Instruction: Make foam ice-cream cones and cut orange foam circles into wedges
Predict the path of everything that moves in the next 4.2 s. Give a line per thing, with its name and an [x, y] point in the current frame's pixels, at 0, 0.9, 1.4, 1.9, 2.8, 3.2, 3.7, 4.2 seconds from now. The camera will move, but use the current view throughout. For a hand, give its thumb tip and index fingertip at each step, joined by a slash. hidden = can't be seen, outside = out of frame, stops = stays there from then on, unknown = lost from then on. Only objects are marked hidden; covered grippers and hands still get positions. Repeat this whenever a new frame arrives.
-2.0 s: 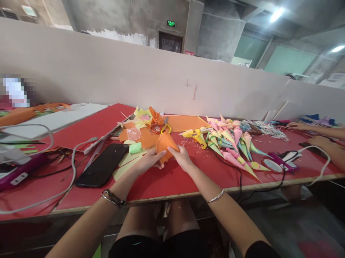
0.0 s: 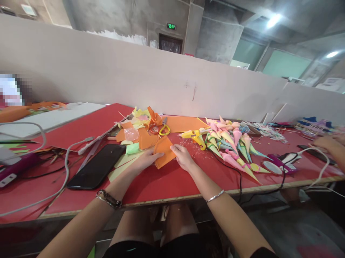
orange foam wedge: [163, 152] [162, 169] [165, 162] [164, 158] [165, 165] [160, 153] [163, 148] [161, 146]
left hand: [168, 154]/[166, 156] [163, 155]/[163, 157] [159, 152]/[157, 155] [144, 142]/[144, 142] [159, 154]/[158, 157] [148, 147]/[148, 149] [165, 160]/[162, 146] [168, 158]/[163, 157]
right hand: [171, 146]/[174, 152] [165, 153]/[166, 157] [167, 149]/[169, 155] [171, 144]/[174, 151] [165, 150]/[167, 156] [165, 150]/[163, 153] [167, 148]/[169, 154] [164, 156]/[166, 158]

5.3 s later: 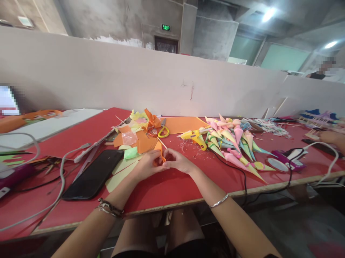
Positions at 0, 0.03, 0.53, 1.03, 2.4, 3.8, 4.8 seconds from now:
orange foam wedge: [159, 152] [159, 152] [159, 148] [156, 172] [155, 163] [149, 156] [142, 142]
orange foam wedge: hidden hidden [171, 148] [169, 164] [168, 156] [175, 147] [163, 145]
left hand: [169, 165]/[161, 165] [169, 165]/[161, 165] [157, 153]/[155, 159] [159, 153]/[163, 147] [154, 145]/[151, 155] [145, 142]/[140, 153] [133, 142]/[131, 142]
right hand: [162, 165]/[165, 159] [162, 165]/[165, 160] [171, 149]/[169, 149] [170, 157]/[166, 157] [170, 147]/[168, 150] [186, 138]/[184, 140] [171, 150]/[169, 147]

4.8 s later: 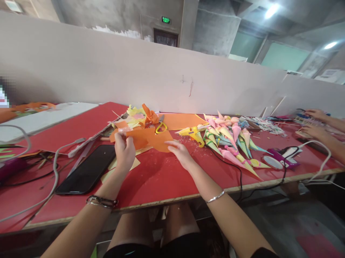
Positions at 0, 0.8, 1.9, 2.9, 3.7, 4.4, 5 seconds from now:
orange foam wedge: [139, 138] [167, 169] [171, 176] stops
orange foam wedge: [161, 141] [155, 154] stops
left hand: [130, 138]/[127, 137] [158, 173]/[162, 175] [167, 184]/[167, 189] [168, 182]/[159, 193] [170, 183]/[159, 193] [165, 182]/[154, 193] [167, 185]/[156, 190]
right hand: [169, 147]/[166, 143] [176, 169]/[171, 172] [185, 182]/[183, 186] [184, 180]/[184, 184] [184, 180]/[183, 181] [184, 179]/[185, 183] [185, 180]/[185, 184]

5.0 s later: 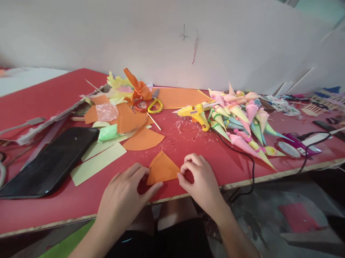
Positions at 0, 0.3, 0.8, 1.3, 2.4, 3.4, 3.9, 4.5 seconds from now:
orange foam wedge: [163, 168] [163, 168] [163, 167] [163, 168] [164, 175] [165, 178] stops
left hand: [160, 179]/[146, 184] [162, 177]/[145, 187] [163, 176]/[148, 186] [153, 175]/[139, 187] [145, 193]/[159, 181] [154, 191]/[150, 195] [154, 186]/[143, 195] [148, 187]/[152, 185]
right hand: [183, 172]/[183, 177] [181, 171]/[182, 176] [180, 171]/[182, 176] [180, 171]/[182, 176] [169, 198]/[163, 178] [168, 186]/[171, 191] [169, 177]/[177, 184] [169, 174]/[177, 179]

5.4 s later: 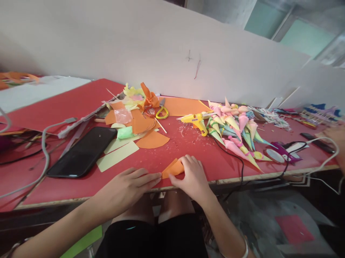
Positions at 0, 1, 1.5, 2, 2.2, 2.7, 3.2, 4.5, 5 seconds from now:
orange foam wedge: [173, 169] [173, 169] [168, 170] [166, 169] [168, 162] [169, 163] [164, 154] stops
yellow hot glue gun: [196, 121] [196, 121] [196, 121] [196, 121] [196, 121] [196, 121] [197, 117] [189, 149] [189, 148]
left hand: [146, 187]/[161, 186] [162, 172]/[166, 172] [159, 164]/[169, 164] [157, 170]/[171, 164] [156, 171]/[171, 165] [159, 174]/[172, 169] [156, 170]/[166, 158] stops
right hand: [173, 172]/[179, 167] [172, 172]/[171, 170] [171, 171]/[170, 170] [172, 168]/[170, 167] [176, 164]/[171, 167] [199, 141]/[195, 138] [204, 128]/[203, 123] [198, 158]/[197, 151] [198, 154]/[197, 149]

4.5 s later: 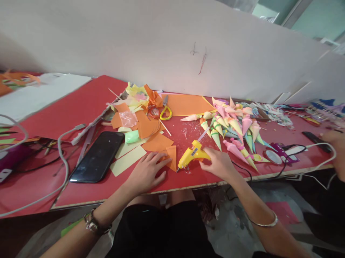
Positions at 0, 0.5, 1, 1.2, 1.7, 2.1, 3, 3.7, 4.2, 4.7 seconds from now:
yellow hot glue gun: [193, 153] [193, 152] [193, 147] [192, 145] [192, 140] [192, 138] [208, 138] [210, 140] stops
left hand: [164, 171]/[172, 161] [164, 171]/[171, 161] [164, 171]/[171, 160] [164, 171]/[171, 160] [163, 171]/[169, 161] [163, 171]/[168, 162] [163, 161]/[169, 161] [163, 154]/[169, 160] [163, 151]/[169, 139] [157, 153]/[155, 135]
right hand: [201, 161]/[201, 154] [202, 157]/[201, 152] [202, 154]/[201, 148] [202, 152]/[201, 145] [201, 147]/[201, 141] [200, 145]/[201, 138] [211, 147]/[211, 140] [182, 172]/[181, 152] [172, 161]/[173, 144] [171, 159]/[174, 141]

